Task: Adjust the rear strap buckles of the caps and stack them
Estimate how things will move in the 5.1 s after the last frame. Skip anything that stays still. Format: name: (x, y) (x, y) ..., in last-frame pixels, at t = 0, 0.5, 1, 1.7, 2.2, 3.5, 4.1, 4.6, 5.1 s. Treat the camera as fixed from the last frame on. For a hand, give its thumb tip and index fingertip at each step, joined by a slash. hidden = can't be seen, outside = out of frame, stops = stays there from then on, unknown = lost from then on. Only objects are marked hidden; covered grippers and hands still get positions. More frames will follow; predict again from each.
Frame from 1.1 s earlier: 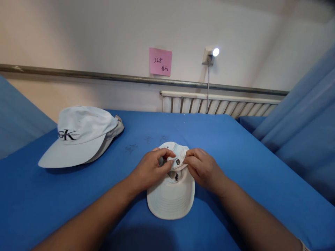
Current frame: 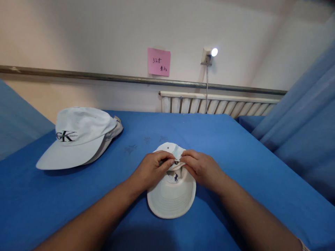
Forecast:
white cap with small polo logo: (172, 181) (171, 181) (171, 181) (170, 181) (172, 181) (170, 181) (169, 180) (169, 182) (167, 187)
left hand: (174, 161)/(177, 163) (172, 162)/(174, 164) (174, 162)/(175, 165) (173, 162)/(173, 165) (174, 165)/(174, 167) (175, 169)/(181, 161) (178, 162)/(176, 167) (181, 167)/(179, 170) (182, 170)/(177, 179)
right hand: (185, 165)/(180, 163) (185, 166)/(181, 167) (185, 167)/(181, 169) (185, 167)/(180, 169) (185, 169)/(182, 165) (188, 163)/(184, 161) (182, 164)/(179, 160) (183, 163)/(182, 165) (182, 162)/(185, 168)

